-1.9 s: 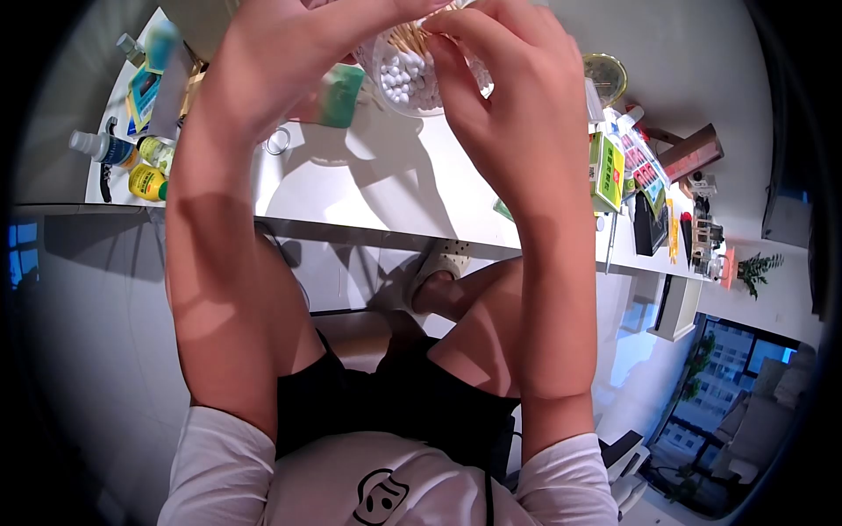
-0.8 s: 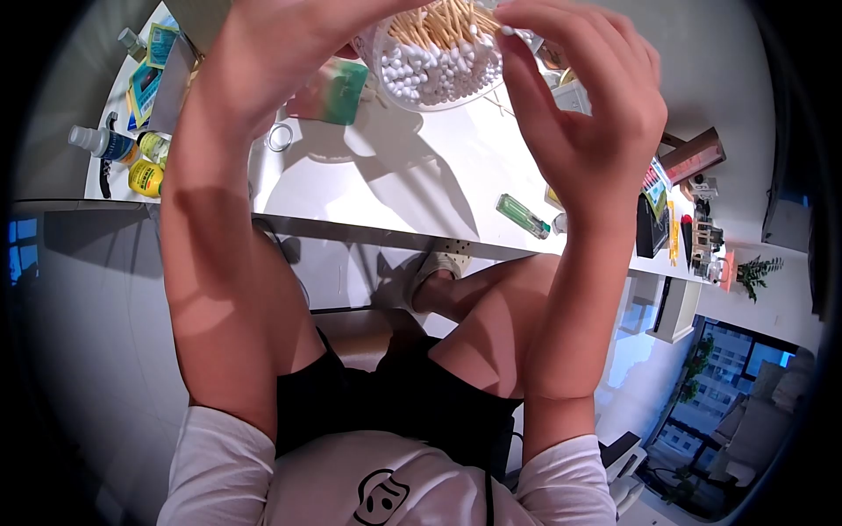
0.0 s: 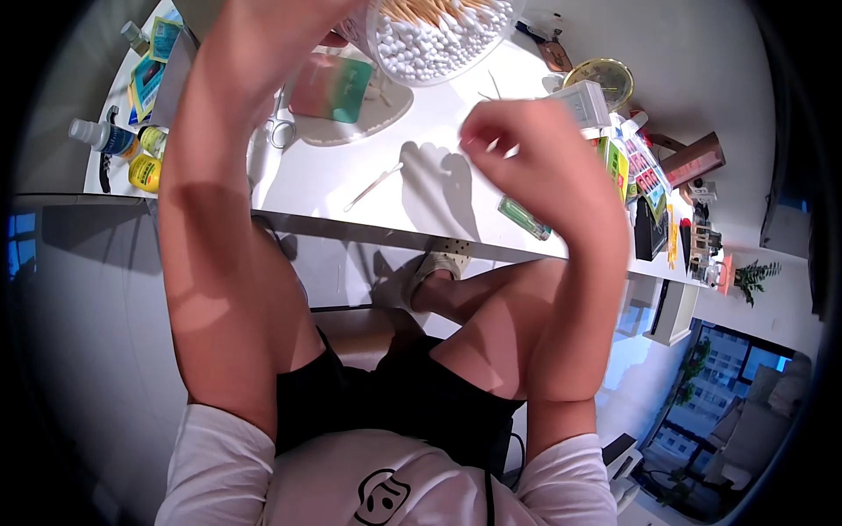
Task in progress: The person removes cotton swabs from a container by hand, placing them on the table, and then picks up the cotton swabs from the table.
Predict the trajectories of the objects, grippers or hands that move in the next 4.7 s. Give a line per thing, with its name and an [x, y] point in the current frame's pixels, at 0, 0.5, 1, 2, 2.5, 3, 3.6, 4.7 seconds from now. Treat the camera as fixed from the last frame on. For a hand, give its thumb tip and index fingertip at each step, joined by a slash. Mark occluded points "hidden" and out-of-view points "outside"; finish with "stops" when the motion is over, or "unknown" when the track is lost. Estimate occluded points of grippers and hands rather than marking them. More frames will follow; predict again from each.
clear round cotton swab container: [438, 21] [438, 14] [456, 34] [457, 49] [451, 50] [453, 47] [451, 46] [445, 58]
single wooden cotton swab: [374, 187] [366, 165] [491, 15] hidden hidden hidden hidden hidden
right hand: [474, 149]/[470, 136] [397, 164]/[410, 159] [520, 39]/[525, 32] [512, 34]/[518, 15] [501, 35]/[507, 17] [531, 39]/[540, 27] [512, 72]/[507, 33] [471, 64]/[471, 35]

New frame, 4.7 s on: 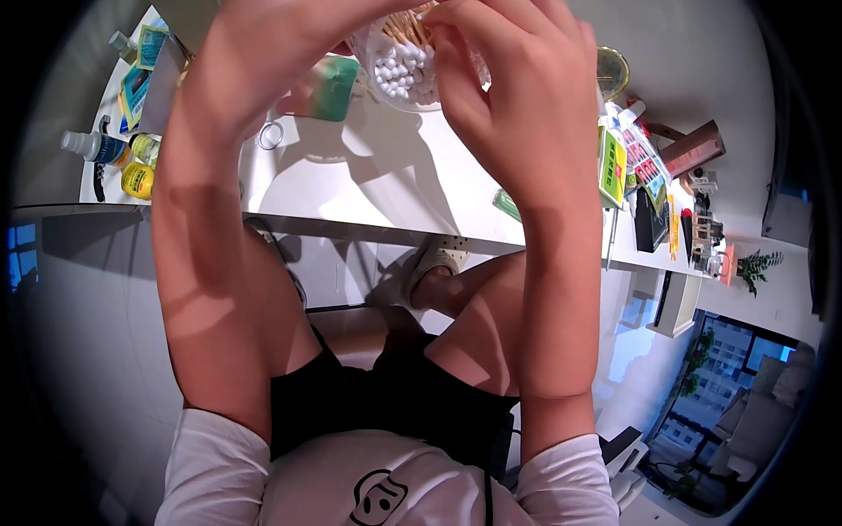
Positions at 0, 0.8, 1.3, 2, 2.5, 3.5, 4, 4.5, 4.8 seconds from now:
clear round cotton swab container: [421, 47] [436, 38] [434, 33] [413, 53] [425, 48] [425, 40] stops
right hand: [450, 52]/[449, 22] outside [528, 32]/[526, 14] [442, 58]/[437, 34] [475, 38]/[477, 23] [501, 59]/[513, 50] [472, 61]/[469, 34] [481, 73]/[468, 33] [468, 48]/[457, 14]

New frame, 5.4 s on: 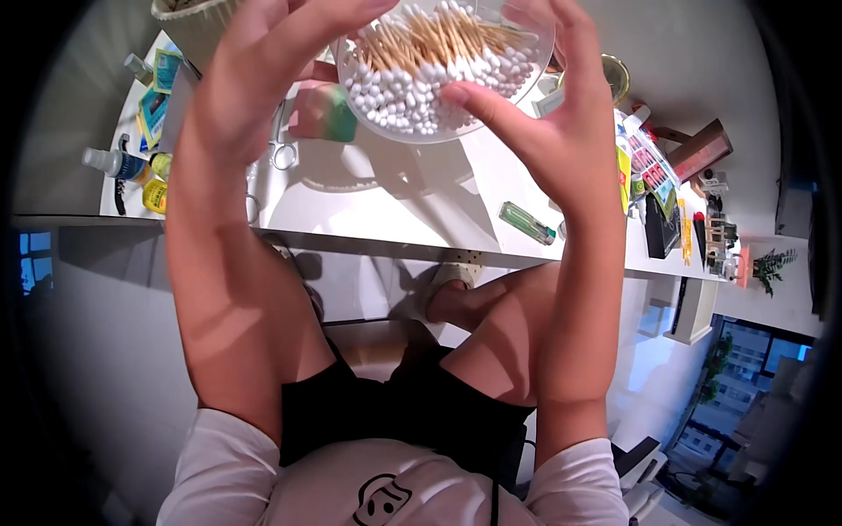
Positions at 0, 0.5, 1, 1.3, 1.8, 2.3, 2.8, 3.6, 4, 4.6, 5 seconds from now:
clear round cotton swab container: [443, 63] [436, 51] [415, 63] [415, 70] [338, 32] [322, 26] [364, 26] [350, 26] [348, 18] [357, 48] [349, 50]
pair of cotton swabs: hidden hidden hidden hidden [488, 104] [472, 97] [527, 39] [455, 86] [559, 32] hidden hidden
left hand: outside [390, 2]/outside [341, 20]/outside [374, 26]/outside outside outside outside outside outside outside outside
right hand: [449, 94]/outside [472, 75]/outside [425, 127]/outside [390, 116]/outside [493, 113]/[511, 105] [482, 99]/[489, 101] [527, 29]/[520, 14] [446, 98]/[450, 93] [542, 31]/[536, 28] [380, 58]/[393, 53] [369, 55]/[372, 50]

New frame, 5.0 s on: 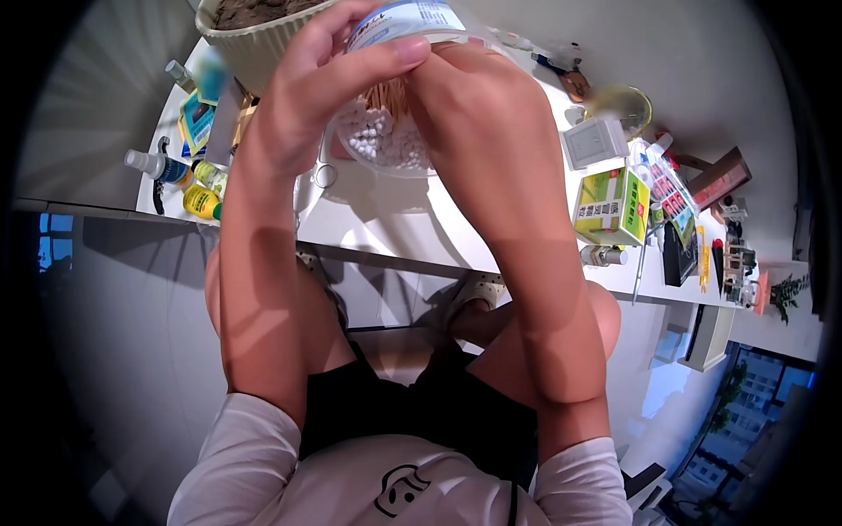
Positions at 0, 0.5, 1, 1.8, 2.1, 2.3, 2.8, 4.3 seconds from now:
clear round cotton swab container: [395, 89] [404, 77] [390, 85] [316, 66] [331, 68] [333, 68] [340, 72] [344, 80]
bunch of wooden cotton swabs: hidden hidden hidden [463, 117] [477, 131] [484, 129] [470, 118] [496, 140]
left hand: [392, 46]/[397, 17] [342, 18]/[355, 8] [344, 21]/[363, 14] [198, 24]/[261, 2] [221, 18]/outside [227, 16]/[277, 1] [236, 18]/[280, 2] [249, 19]/[290, 4]
right hand: [415, 99]/[417, 94] [545, 65]/[474, 19] [420, 127]/[383, 92] [477, 122]/[463, 104] [491, 137]/[480, 120] [499, 140]/[486, 117] [479, 127]/[486, 120] [515, 78]/[501, 114]

